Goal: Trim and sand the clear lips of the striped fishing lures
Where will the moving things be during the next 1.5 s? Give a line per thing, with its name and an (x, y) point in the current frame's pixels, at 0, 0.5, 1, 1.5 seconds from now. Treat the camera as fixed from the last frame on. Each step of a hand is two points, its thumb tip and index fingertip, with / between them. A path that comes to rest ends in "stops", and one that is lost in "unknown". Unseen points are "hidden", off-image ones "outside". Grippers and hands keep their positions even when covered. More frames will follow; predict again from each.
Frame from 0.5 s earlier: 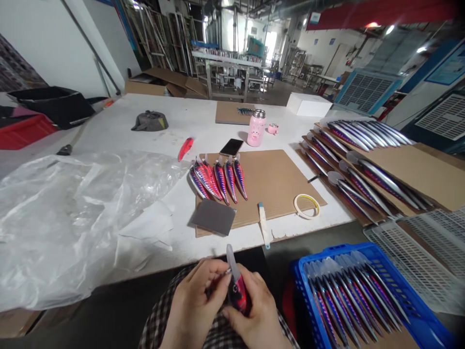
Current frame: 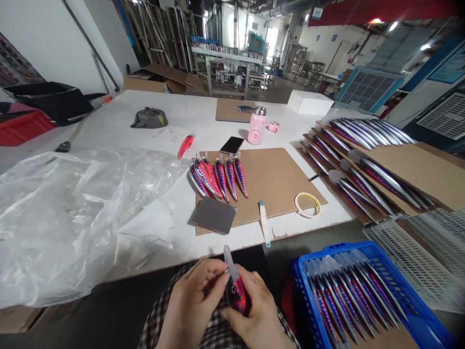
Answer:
left hand: (224, 276)/(226, 274) (221, 277)/(224, 277) (222, 276)/(226, 277) (221, 275)/(223, 283)

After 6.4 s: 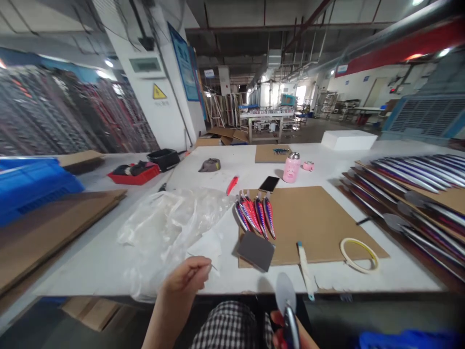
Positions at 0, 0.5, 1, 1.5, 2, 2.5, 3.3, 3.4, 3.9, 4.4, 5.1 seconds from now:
striped fishing lure with clear lip: hidden (283, 329) (287, 330) (282, 341) (278, 343) (277, 337) stops
small metal trimming blade: (214, 267) (263, 298) (275, 314) (270, 310) (271, 316) (269, 311) (267, 312) (268, 311) (268, 312) (267, 313) hidden
left hand: (207, 266)/(206, 264) (260, 305)/(260, 298) (272, 315)/(275, 316) (267, 315)/(269, 318) (269, 315)/(269, 319) (265, 316)/(268, 310) (265, 316)/(266, 310) (266, 316)/(267, 310) (266, 317)/(267, 311) (263, 314)/(267, 316) (263, 314)/(261, 326)

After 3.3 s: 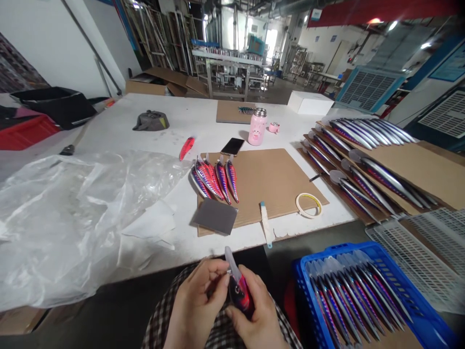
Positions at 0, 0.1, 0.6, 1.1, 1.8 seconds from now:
left hand: (225, 277)/(227, 271) (226, 276)/(228, 270) (227, 277)/(228, 271) (223, 277)/(227, 278) (223, 277)/(221, 287)

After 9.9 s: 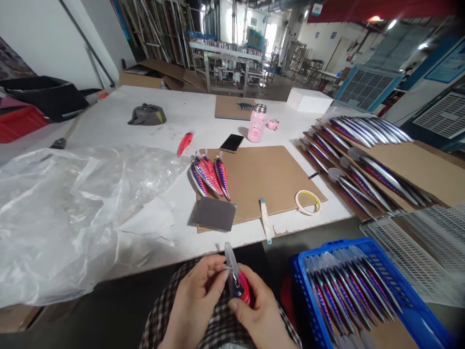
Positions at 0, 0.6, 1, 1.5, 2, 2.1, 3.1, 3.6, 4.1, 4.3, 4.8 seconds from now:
striped fishing lure with clear lip: (238, 281) (239, 283) (239, 283) (240, 283) (241, 285) (242, 285) (239, 283) (237, 280) (189, 283) (185, 283) (192, 275)
dark gray sanding sponge: (214, 213) (214, 213) (214, 213) (214, 213) (214, 213) (214, 213) (214, 213) (214, 213) (214, 213) (210, 216) (219, 244)
left hand: (225, 271)/(225, 264) (226, 273)/(228, 269) (228, 272)/(229, 271) (229, 273)/(231, 277) (228, 275)/(225, 285) (229, 276)/(228, 282) (228, 269)/(221, 290) (220, 280)/(221, 267) (187, 292)/(185, 269) (183, 289)/(178, 270) (186, 293)/(192, 263)
right hand: (231, 303)/(232, 266) (233, 304)/(234, 268) (232, 306)/(232, 270) (232, 306)/(233, 269) (238, 307)/(235, 271) (239, 308)/(235, 271) (237, 313)/(228, 269) (243, 294)/(223, 266) (222, 239)/(222, 212) (213, 235)/(206, 210) (228, 256)/(215, 237)

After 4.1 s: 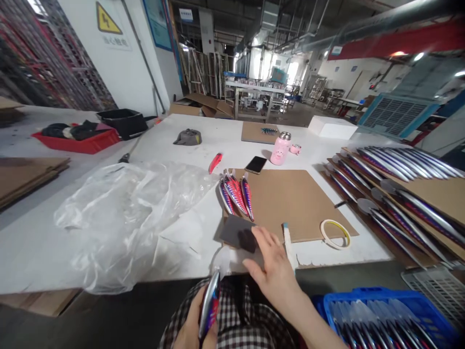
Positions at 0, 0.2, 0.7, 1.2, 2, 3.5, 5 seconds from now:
striped fishing lure with clear lip: (211, 301) (207, 299) (214, 292) (213, 293) (213, 294) (215, 291) (221, 288)
dark gray sanding sponge: (237, 234) (236, 233) (244, 264) (238, 262) (238, 269) (237, 288) (245, 285)
left hand: (209, 310)/(207, 285) (205, 306)/(200, 284) (207, 311)/(214, 279) (205, 308)/(214, 275) (204, 309)/(213, 277) (206, 308)/(214, 278) (217, 309)/(219, 278)
right hand: (248, 260)/(249, 231) (238, 253)/(234, 227) (252, 279)/(240, 255) (249, 278)/(234, 259) (248, 280)/(233, 262) (253, 300)/(236, 277) (239, 299)/(237, 276)

